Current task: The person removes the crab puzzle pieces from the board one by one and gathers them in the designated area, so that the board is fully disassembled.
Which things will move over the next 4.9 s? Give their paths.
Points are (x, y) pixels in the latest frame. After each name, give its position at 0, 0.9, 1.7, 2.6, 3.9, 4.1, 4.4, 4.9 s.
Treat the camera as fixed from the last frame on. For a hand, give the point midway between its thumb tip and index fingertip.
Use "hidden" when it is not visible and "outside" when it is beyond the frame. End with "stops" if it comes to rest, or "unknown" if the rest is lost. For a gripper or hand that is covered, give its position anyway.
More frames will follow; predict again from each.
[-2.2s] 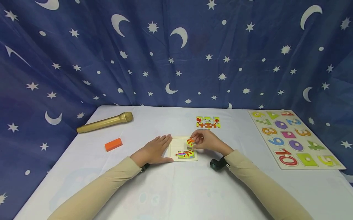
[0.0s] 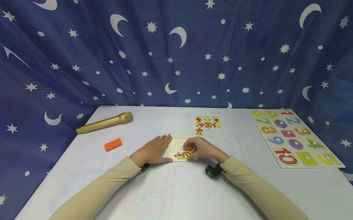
crab puzzle piece with rainbow stripes: (181, 156) (181, 154) (181, 154) (181, 150) (208, 131) stops
right hand: (185, 154) (182, 155) (183, 154) (184, 151) (210, 133) (210, 132) (204, 137) (191, 151)

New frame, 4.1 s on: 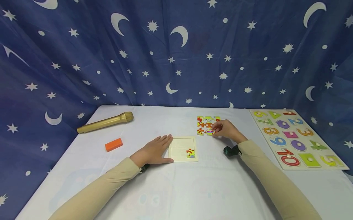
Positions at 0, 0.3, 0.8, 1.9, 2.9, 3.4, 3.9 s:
crab puzzle piece with green corner: (191, 153) (191, 153) (191, 153) (189, 153) (214, 137) (219, 132) (219, 131)
right hand: (211, 133) (205, 137) (192, 152) (188, 154) (215, 138) (222, 133) (222, 132)

